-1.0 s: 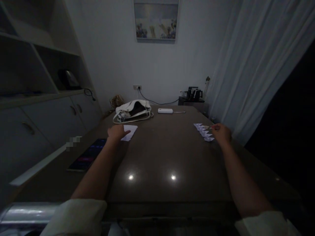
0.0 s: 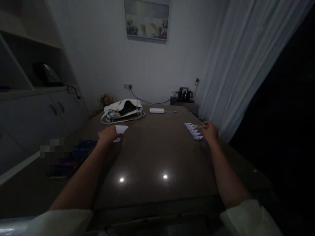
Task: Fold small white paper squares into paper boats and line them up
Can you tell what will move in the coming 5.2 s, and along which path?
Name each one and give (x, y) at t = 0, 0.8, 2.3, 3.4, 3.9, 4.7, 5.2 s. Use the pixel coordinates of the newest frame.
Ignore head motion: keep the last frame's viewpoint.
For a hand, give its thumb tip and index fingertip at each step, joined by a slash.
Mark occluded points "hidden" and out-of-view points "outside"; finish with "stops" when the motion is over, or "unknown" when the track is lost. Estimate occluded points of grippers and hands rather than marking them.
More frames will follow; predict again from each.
small white paper sheet: (120, 131) (120, 132) (122, 130) (120, 130) (130, 124) (166, 140) (163, 143)
left hand: (122, 134)/(116, 130) (121, 134)/(115, 130) (127, 134)/(119, 129) (117, 131)/(119, 129) (127, 124)/(126, 121) (161, 143)/(159, 146) (157, 141)/(156, 141)
right hand: (203, 127)/(203, 123) (203, 128)/(203, 123) (202, 128)/(202, 123) (201, 128)/(201, 124) (200, 127)/(200, 123) (169, 137)/(170, 136) (168, 142)/(167, 139)

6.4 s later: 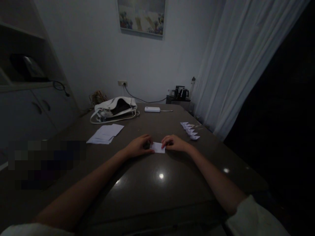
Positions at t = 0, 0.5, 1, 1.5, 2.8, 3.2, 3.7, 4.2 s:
left hand: (154, 152)/(153, 145) (154, 152)/(156, 144) (153, 148)/(156, 145) (153, 151)/(155, 145) (154, 154)/(158, 149) stops

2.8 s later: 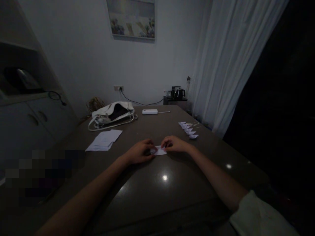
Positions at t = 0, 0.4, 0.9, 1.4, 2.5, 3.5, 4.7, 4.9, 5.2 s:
small white paper sheet: (159, 151) (159, 151) (158, 152) (159, 151) (158, 151) (157, 151) (145, 154) (146, 156) (148, 156)
left hand: (154, 157)/(158, 151) (155, 153)/(158, 151) (155, 154)/(158, 152) (155, 153)/(157, 152) (151, 153)/(150, 153) (153, 155)/(151, 148) (148, 149)/(144, 149) (149, 151)/(146, 148) (150, 152)/(148, 145)
right hand: (164, 151)/(161, 149) (165, 150)/(161, 148) (164, 151)/(157, 151) (167, 149)/(162, 148) (164, 146)/(163, 147) (162, 152)/(161, 147) (149, 154)/(146, 155) (149, 155)/(148, 156) (150, 151)/(151, 155)

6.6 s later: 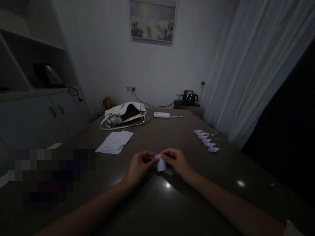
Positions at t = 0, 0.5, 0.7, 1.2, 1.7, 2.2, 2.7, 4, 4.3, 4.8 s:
left hand: (160, 160)/(157, 157) (159, 159)/(157, 160) (157, 158)/(156, 159) (159, 160)/(156, 164) (158, 157)/(154, 159) (160, 161)/(158, 160) (161, 160)/(159, 160) (159, 159)/(159, 158) (159, 159)/(158, 158) (161, 160)/(156, 164)

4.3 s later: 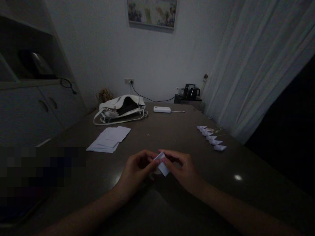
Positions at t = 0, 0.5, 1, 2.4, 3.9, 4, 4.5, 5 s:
small white paper sheet: (162, 163) (163, 168) (163, 169) (162, 154) (164, 154) (164, 154) (162, 153) (159, 153)
left hand: (160, 161)/(159, 159) (162, 163)/(156, 167) (162, 163)/(156, 168) (162, 163)/(155, 164) (155, 155)/(154, 159) (156, 155)/(153, 160) (160, 160)/(157, 166) (159, 159)/(156, 170)
right hand: (164, 160)/(159, 151) (163, 159)/(162, 158) (163, 159)/(162, 159) (161, 161)/(158, 157) (162, 160)/(160, 156) (162, 160)/(161, 157) (165, 155)/(166, 158) (163, 157)/(163, 157)

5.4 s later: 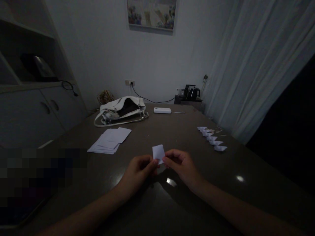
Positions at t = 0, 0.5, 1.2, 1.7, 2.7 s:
small white paper sheet: (158, 154) (155, 161) (157, 159) (159, 157) (167, 164)
left hand: (160, 160)/(156, 173) (159, 158)/(156, 174) (160, 160)/(158, 178) (161, 161)/(157, 179) (166, 170)/(161, 186)
right hand: (162, 159)/(163, 159) (159, 165)/(161, 166) (161, 162)/(165, 164) (162, 160)/(166, 162) (159, 168)/(160, 161)

